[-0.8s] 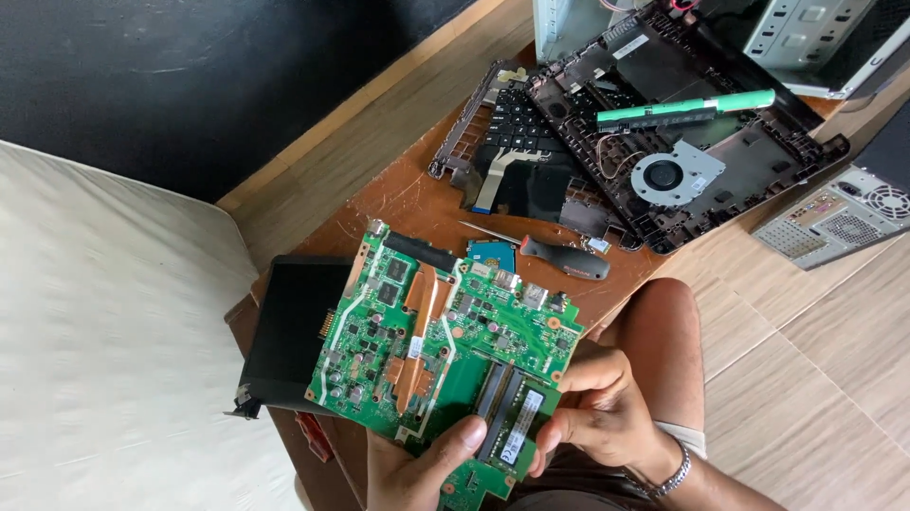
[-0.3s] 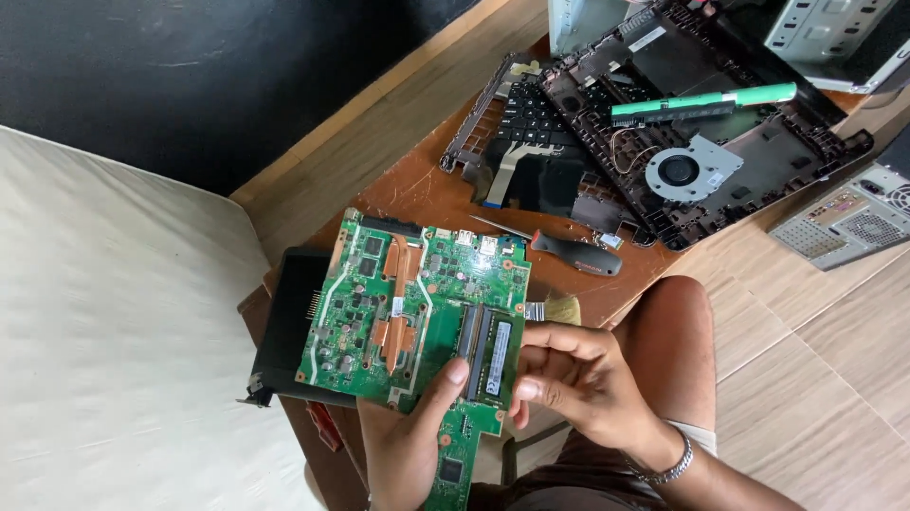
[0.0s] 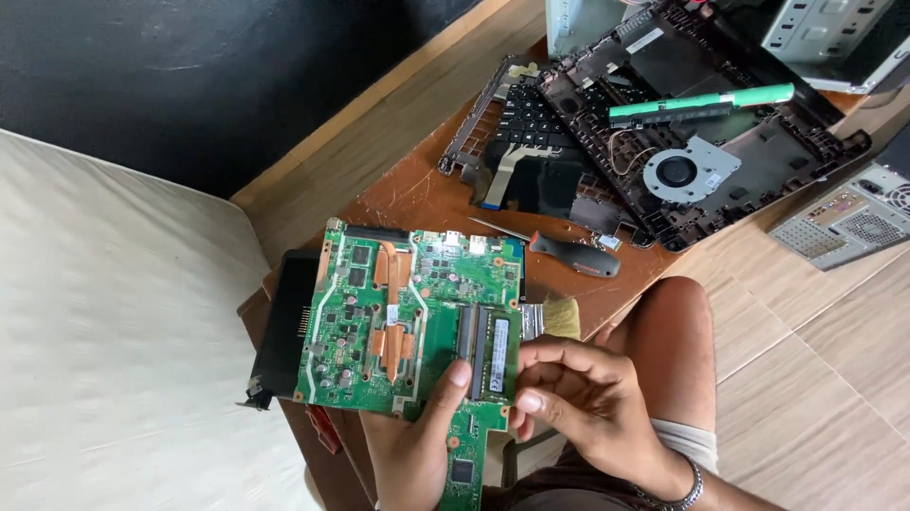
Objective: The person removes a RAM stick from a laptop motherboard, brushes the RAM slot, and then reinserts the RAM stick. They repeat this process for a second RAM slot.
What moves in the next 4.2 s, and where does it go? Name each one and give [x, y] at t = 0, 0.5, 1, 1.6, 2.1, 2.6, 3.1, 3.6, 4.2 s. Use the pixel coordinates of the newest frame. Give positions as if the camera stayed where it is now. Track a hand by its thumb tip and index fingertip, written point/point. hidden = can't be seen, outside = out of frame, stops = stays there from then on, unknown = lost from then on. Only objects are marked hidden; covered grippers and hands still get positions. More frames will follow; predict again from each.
green laptop motherboard: [418, 334] [436, 339] [447, 364] [445, 369] [456, 374] [435, 368] [439, 357] [435, 361] [429, 338]
green RAM stick with white label: [498, 355] [520, 373] [529, 423] [532, 414] [539, 430] [522, 384] [526, 390] [513, 398] [505, 375]
left hand: [462, 367]/[400, 324] [501, 400]/[437, 332] [516, 449]/[412, 313] [507, 438]/[404, 336] [513, 461]/[440, 342] [508, 415]/[410, 348] [504, 412]/[439, 343] [493, 418]/[408, 337] [484, 396]/[424, 355]
right hand: [524, 402]/[511, 364] [530, 411]/[529, 403] [557, 409]/[543, 386] [555, 398]/[532, 398] [558, 414]/[557, 431] [534, 387]/[541, 390] [520, 401]/[526, 408] [549, 372]/[544, 364] [528, 394]/[528, 402]

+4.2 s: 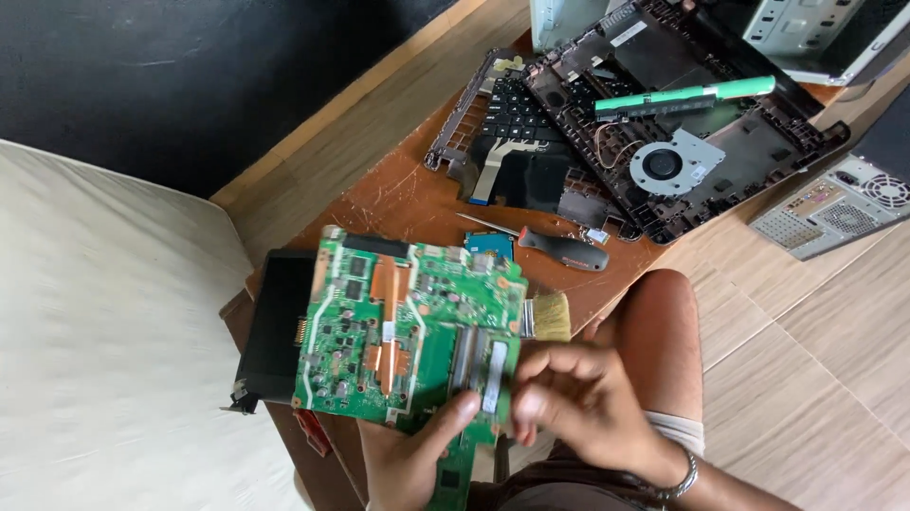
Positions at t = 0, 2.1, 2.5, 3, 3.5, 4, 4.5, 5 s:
green laptop motherboard: [417, 341] [484, 295] [457, 322] [490, 367] [495, 374] [499, 375] [500, 378] [496, 385]
green RAM stick with white label: [495, 376] [567, 309] [527, 449] [511, 386] [482, 389] [493, 391] [485, 398] [508, 403]
left hand: [474, 397]/[412, 357] [502, 450]/[489, 398] [404, 382]/[378, 373] [423, 366]/[439, 392] [431, 373]/[449, 380] [435, 373]/[451, 381] [438, 381]/[454, 392] [432, 382]/[452, 379]
right hand: [518, 395]/[518, 402] [570, 320]/[578, 342] [526, 458]/[543, 464] [531, 421]/[525, 384] [509, 415]/[501, 360] [515, 425]/[514, 391] [513, 427]/[510, 394] [530, 437]/[531, 369]

